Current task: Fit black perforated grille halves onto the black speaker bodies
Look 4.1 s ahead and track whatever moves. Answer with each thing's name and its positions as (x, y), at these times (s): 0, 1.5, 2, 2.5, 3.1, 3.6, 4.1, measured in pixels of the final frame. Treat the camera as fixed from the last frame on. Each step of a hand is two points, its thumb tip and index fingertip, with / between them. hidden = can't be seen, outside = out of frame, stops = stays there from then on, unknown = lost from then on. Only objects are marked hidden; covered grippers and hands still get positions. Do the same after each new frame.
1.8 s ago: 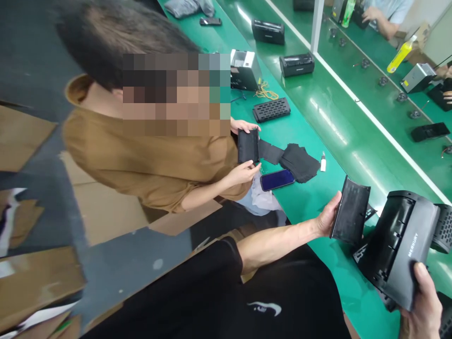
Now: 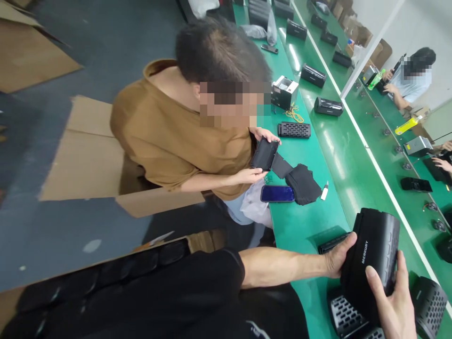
black speaker body: (371, 259) (432, 309) (428, 309) (408, 326) (406, 332) (381, 322) (367, 315)
black perforated grille half: hidden hidden outside hidden hidden hidden (364, 324)
left hand: (351, 232)/(377, 261) (406, 273)/(430, 234) (388, 274)/(388, 232) (380, 308)/(391, 252) (383, 313)/(384, 259) (373, 287)/(369, 256) (359, 274)/(349, 262)
right hand: (370, 261)/(398, 255) outside (395, 326)/(446, 311) outside outside outside/(408, 329) (401, 335)/(390, 310)

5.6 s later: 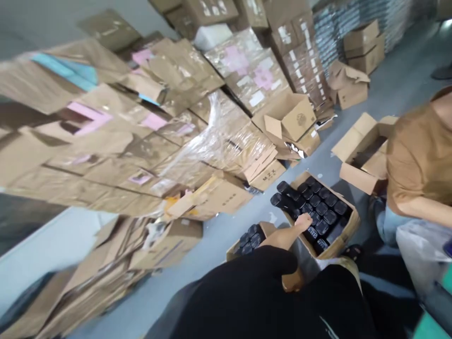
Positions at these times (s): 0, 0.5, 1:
black speaker body: (282, 203) (282, 203) (320, 213)
left hand: (319, 215)/(316, 212) (287, 199)/(276, 191) (308, 215)/(309, 198)

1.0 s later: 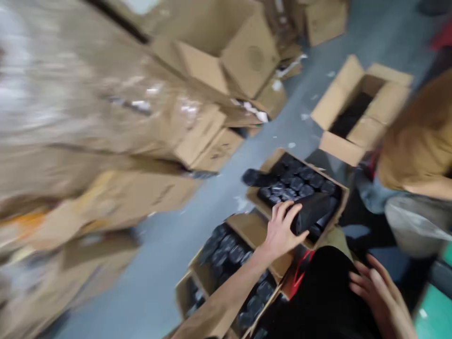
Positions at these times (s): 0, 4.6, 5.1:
black speaker body: (311, 212) outside hidden
left hand: (302, 230)/(300, 207) outside unknown

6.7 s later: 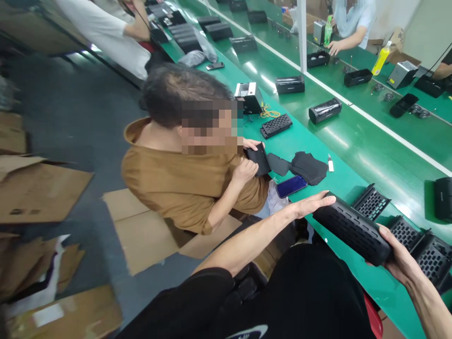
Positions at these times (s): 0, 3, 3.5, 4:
left hand: (337, 200)/(336, 194) outside outside outside

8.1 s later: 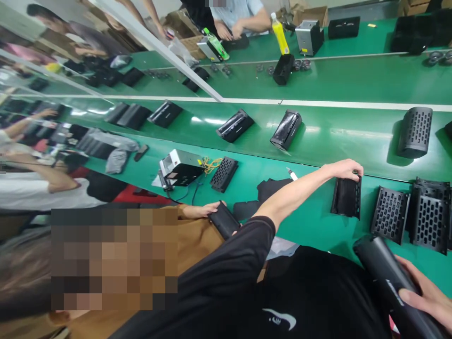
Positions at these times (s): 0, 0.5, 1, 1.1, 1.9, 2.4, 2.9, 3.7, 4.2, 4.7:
black speaker body: (388, 280) (359, 251) (365, 269) stops
black perforated grille half: (347, 196) (351, 198) (360, 230) (361, 231) (361, 234) (361, 233) (361, 232) (361, 233) (361, 232) (359, 221)
left hand: (357, 182)/(359, 182) (333, 181)/(326, 180) (337, 216)/(332, 208) (336, 223)/(332, 210) (336, 215)/(332, 213) (337, 217)/(334, 213) (336, 216)/(333, 214) (336, 213)/(333, 212) (336, 215)/(334, 211) (304, 215)/(337, 204)
right hand: (402, 284)/(391, 257) (370, 271)/(365, 242) (381, 226)/(382, 227) (383, 228)/(384, 229) (385, 231)/(387, 232) (383, 233)/(390, 236) (383, 232)/(385, 231) (381, 234)/(391, 238) (383, 235)/(390, 236) (380, 235)/(383, 236)

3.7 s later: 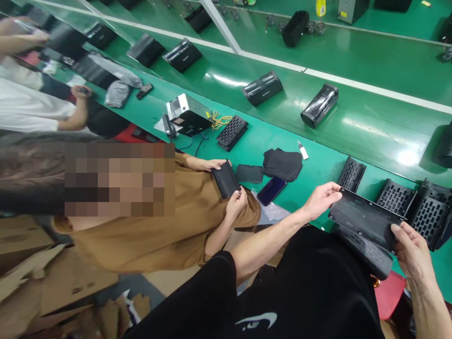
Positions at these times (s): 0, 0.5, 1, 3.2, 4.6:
black speaker body: (364, 252) (364, 252) (364, 252) (351, 183) hidden
black perforated grille half: (367, 219) (366, 219) (365, 209) hidden hidden
left hand: (347, 195)/(341, 194) (347, 197)/(342, 194) (316, 188)/(348, 187) unknown
right hand: (389, 225)/(394, 231) (391, 225)/(393, 229) (386, 225)/(385, 228) (354, 187)/(377, 159) unknown

